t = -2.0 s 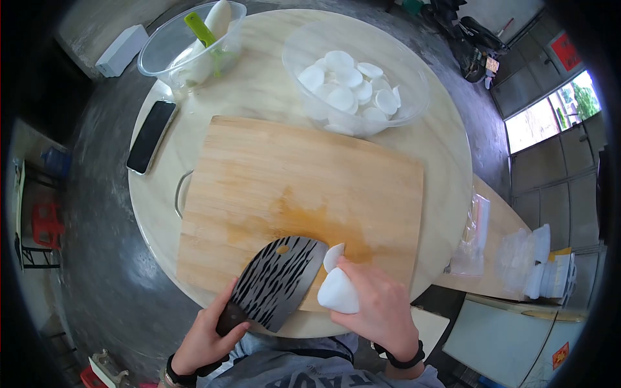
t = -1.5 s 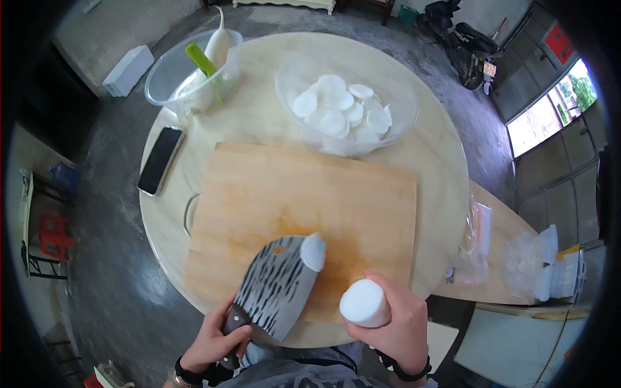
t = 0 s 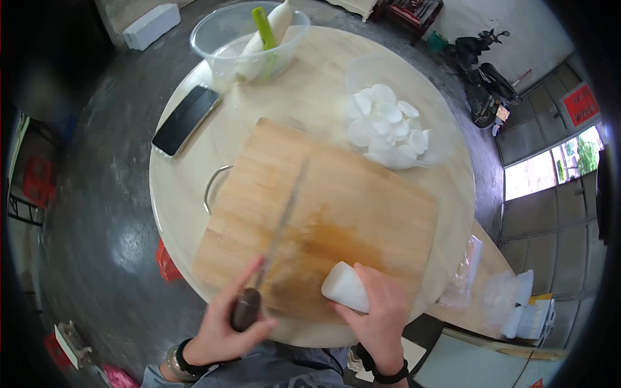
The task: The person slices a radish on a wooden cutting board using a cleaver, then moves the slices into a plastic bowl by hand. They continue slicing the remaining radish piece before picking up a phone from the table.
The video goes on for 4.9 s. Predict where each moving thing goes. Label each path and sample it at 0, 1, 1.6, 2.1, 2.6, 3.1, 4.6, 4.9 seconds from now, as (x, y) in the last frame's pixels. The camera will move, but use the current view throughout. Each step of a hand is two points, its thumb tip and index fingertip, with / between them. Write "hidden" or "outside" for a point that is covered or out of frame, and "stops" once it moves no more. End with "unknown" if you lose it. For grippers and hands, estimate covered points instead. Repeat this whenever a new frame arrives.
striped steel cleaver: (273, 247) (354, 313) (354, 308) (358, 305) (338, 323) (337, 321) (344, 282) (345, 274)
peeled white radish chunk: (346, 287) (349, 282) (345, 281) (345, 279) (339, 275) (339, 270) hidden hidden
left hand: (274, 323)/(252, 258) (311, 371)/(311, 303) (313, 369)/(312, 301) (313, 366)/(313, 299) (282, 375)/(290, 319) (285, 375)/(289, 316) (326, 328)/(308, 294) (329, 318)/(320, 290)
right hand: (333, 305)/(358, 270) (350, 303)/(370, 275) (368, 296)/(378, 269) (392, 291)/(382, 268) (354, 293)/(365, 278) (347, 299)/(370, 274) (356, 287)/(356, 278) (352, 293)/(356, 284)

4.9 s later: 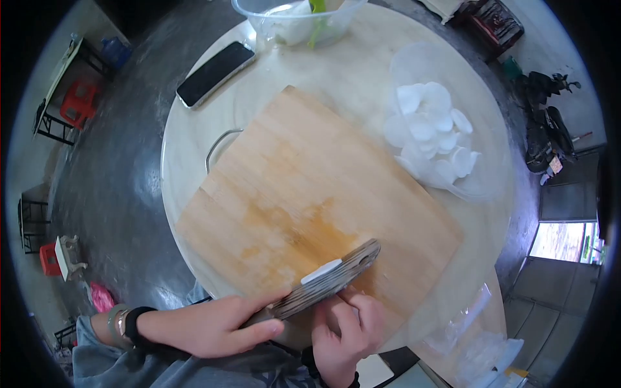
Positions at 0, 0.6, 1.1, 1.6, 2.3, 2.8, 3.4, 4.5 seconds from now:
striped steel cleaver: (321, 286) (321, 284) (296, 290) (329, 326) (332, 332) (331, 335) (330, 333) (319, 333)
round radish slice: (321, 272) (316, 240) stops
left hand: (279, 327)/(291, 291) (289, 320)/(313, 278) (245, 348)/(266, 287) (244, 351)/(293, 302) (245, 354)/(298, 301) (245, 358)/(295, 300) (248, 355)/(292, 296) (247, 367)/(286, 300)
right hand: (324, 307)/(329, 301) (326, 300)/(334, 294) (321, 298)/(339, 292) (337, 308)/(352, 299) (387, 328)/(362, 299) (378, 329)/(364, 299) (369, 317)/(370, 295) (365, 318)/(364, 297)

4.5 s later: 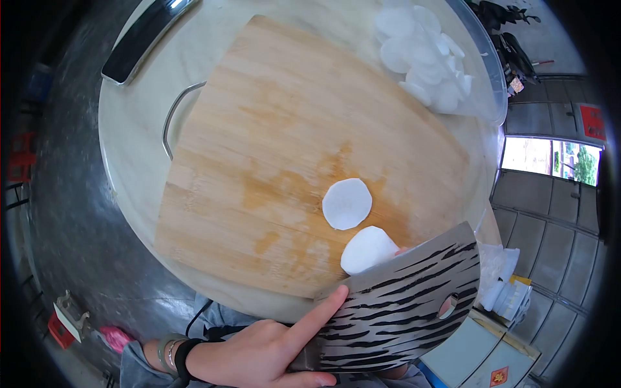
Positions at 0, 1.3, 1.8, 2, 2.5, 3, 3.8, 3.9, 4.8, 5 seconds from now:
striped steel cleaver: (396, 308) (361, 292) (357, 270) (359, 255) (401, 295) (395, 296) (410, 306) (408, 306) (364, 300) (372, 292)
peeled white radish chunk: (371, 252) hidden hidden hidden (363, 239) (365, 246) (370, 248) (369, 249) hidden hidden
round radish slice: hidden (365, 236) (345, 218) stops
left hand: (338, 383)/(335, 284) (322, 362)/(304, 277) (337, 342)/(308, 279) (336, 331)/(313, 265) (344, 369)/(336, 277) (341, 367)/(336, 281) (352, 382)/(352, 284) (345, 383)/(346, 288) (326, 375)/(302, 288) (345, 366)/(308, 284)
right hand: (415, 266)/(403, 243) (389, 257)/(398, 262) (376, 268)/(396, 265) (369, 273)/(391, 263) (423, 262)/(409, 241) (408, 272)/(415, 264) (435, 278)/(425, 253) (433, 283)/(421, 259) (383, 269)/(387, 262) (382, 275)/(392, 263)

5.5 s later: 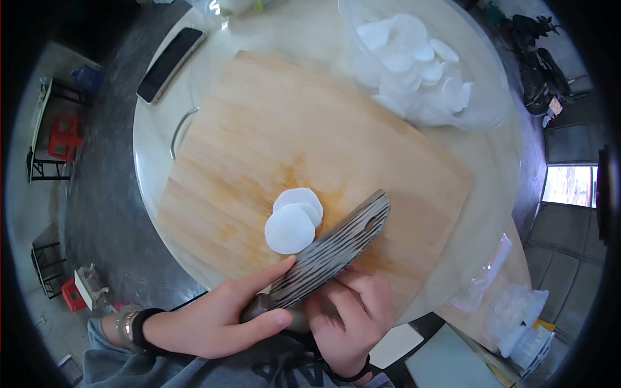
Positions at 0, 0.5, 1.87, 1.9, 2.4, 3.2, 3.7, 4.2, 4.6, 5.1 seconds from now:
striped steel cleaver: (325, 256) (302, 272) (330, 316) (330, 316) (329, 314) (283, 311) (295, 306) (314, 292) (319, 273) (313, 266)
peeled white radish chunk: hidden (321, 262) (341, 260) (342, 260) (347, 261) (314, 258) (319, 255) (333, 246) hidden hidden
left hand: (287, 317)/(289, 256) (219, 343)/(265, 279) (261, 363)/(289, 279) (261, 362)/(289, 279) (259, 365)/(287, 278) (232, 351)/(254, 281) (228, 361)/(254, 292) (246, 352)/(259, 291) (269, 334)/(273, 273) (275, 324)/(283, 260)
right hand: (313, 286)/(320, 277) (319, 280)/(331, 281) (388, 293)/(365, 271) (388, 293)/(366, 271) (391, 297)/(378, 276) (322, 284)/(349, 272) (310, 294)/(359, 280) (323, 295)/(342, 274) (322, 294)/(326, 278) (320, 282)/(331, 265)

